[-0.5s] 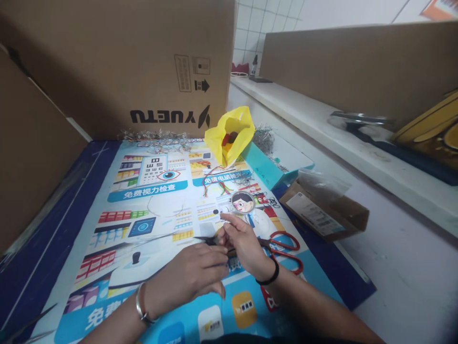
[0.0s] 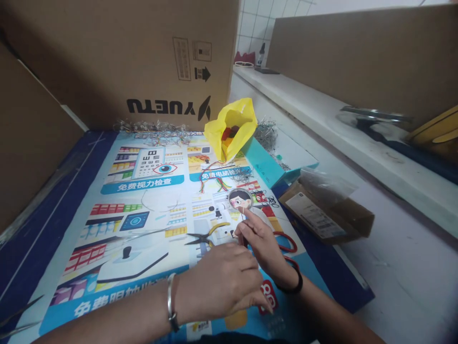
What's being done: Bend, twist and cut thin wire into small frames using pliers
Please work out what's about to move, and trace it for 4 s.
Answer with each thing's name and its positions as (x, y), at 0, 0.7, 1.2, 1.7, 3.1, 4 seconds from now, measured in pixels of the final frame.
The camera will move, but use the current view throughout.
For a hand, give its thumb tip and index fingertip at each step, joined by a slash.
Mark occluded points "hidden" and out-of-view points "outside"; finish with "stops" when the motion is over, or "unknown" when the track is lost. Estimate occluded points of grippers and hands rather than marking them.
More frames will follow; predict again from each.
thin silver wire piece: (242, 222) (247, 196) (244, 200) (250, 202) (249, 205) (252, 206)
left hand: (274, 310)/(257, 288) (286, 248)/(283, 248) (273, 237)/(273, 238) (275, 253)/(276, 253) (272, 252)/(267, 258) (271, 253)/(267, 258)
right hand: (241, 224)/(237, 207) (249, 194)/(246, 194) (247, 198)/(241, 200) unknown

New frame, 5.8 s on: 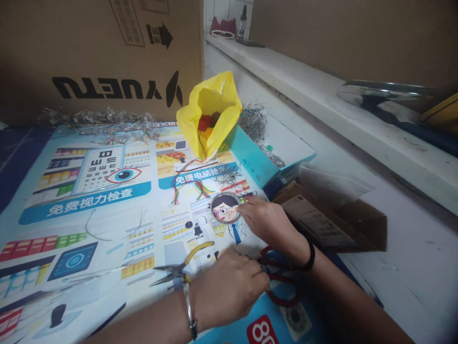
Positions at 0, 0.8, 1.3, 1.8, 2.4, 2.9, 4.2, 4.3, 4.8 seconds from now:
thin silver wire piece: (239, 216) (237, 214) (239, 211) (238, 211) (233, 212) stops
right hand: (244, 212)/(240, 213) (239, 207)/(233, 211) (245, 212)/(232, 204) (242, 207)/(234, 211) (242, 210)/(233, 212) stops

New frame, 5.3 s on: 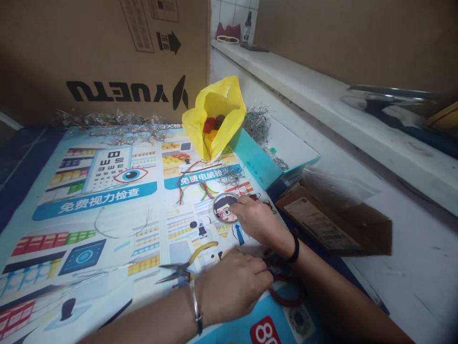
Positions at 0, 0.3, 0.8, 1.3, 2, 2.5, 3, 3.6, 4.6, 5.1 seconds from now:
thin silver wire piece: (232, 211) (232, 211) (238, 206) (242, 204) (244, 205) (234, 212) (230, 210) (229, 210) (229, 209) (241, 202)
right hand: (242, 212)/(236, 215) (237, 209)/(230, 210) (240, 206)/(234, 203) (249, 200)/(237, 196) (247, 202)/(243, 207) (237, 209)/(233, 213) (235, 208)/(229, 210) (234, 208)/(230, 212) (233, 207)/(229, 211) (243, 201)/(239, 194)

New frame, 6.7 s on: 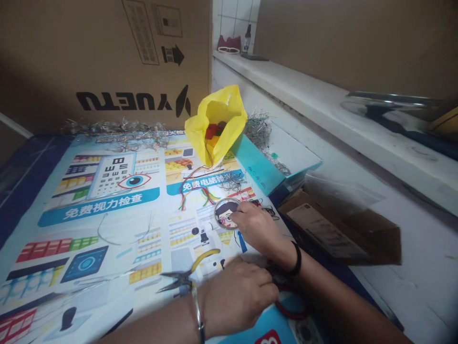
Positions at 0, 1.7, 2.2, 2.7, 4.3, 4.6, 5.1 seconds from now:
thin silver wire piece: (231, 219) (240, 211) (246, 208) (248, 206) (247, 207) (247, 208) (238, 215)
left hand: (273, 299)/(272, 302) (276, 300)/(277, 301) (278, 301)/(280, 305) (278, 300)/(283, 304) (278, 301)/(283, 306) (276, 300)/(278, 304) (277, 300)/(278, 302)
right hand: (241, 219)/(237, 224) (242, 209)/(237, 207) (250, 206)/(243, 199) (252, 203)/(250, 206) (252, 207)/(249, 203) (249, 204)/(243, 205) (242, 216)/(232, 214)

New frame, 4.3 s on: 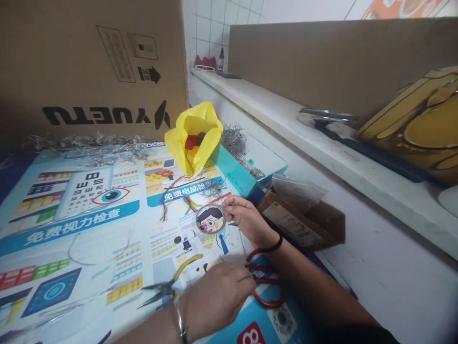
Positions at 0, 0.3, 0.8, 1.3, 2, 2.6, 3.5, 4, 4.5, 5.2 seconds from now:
thin silver wire piece: (224, 210) (224, 211) (217, 218) (217, 222) (215, 224) (215, 224) (219, 216) (223, 212) (220, 217) (215, 225)
left hand: (254, 292)/(259, 296) (253, 291)/(255, 295) (253, 291)/(255, 294) (251, 291)/(250, 296) stops
right hand: (228, 209)/(225, 207) (226, 207)/(221, 209) (220, 219)/(212, 219) (219, 221)/(215, 223) (221, 224)/(220, 229) (221, 223)/(221, 228) (221, 216)/(218, 219) (227, 212)/(221, 208) (222, 216)/(220, 221) (224, 225)/(219, 229)

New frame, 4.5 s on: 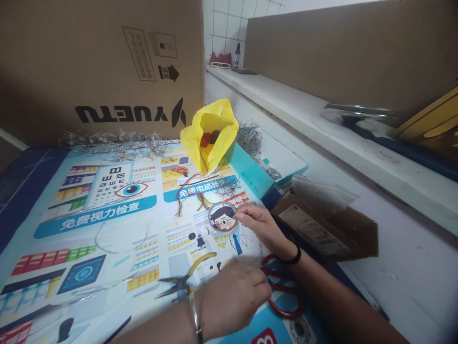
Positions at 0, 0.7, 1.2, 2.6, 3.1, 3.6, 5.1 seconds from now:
thin silver wire piece: (235, 217) (229, 224) (229, 223) (229, 219) stops

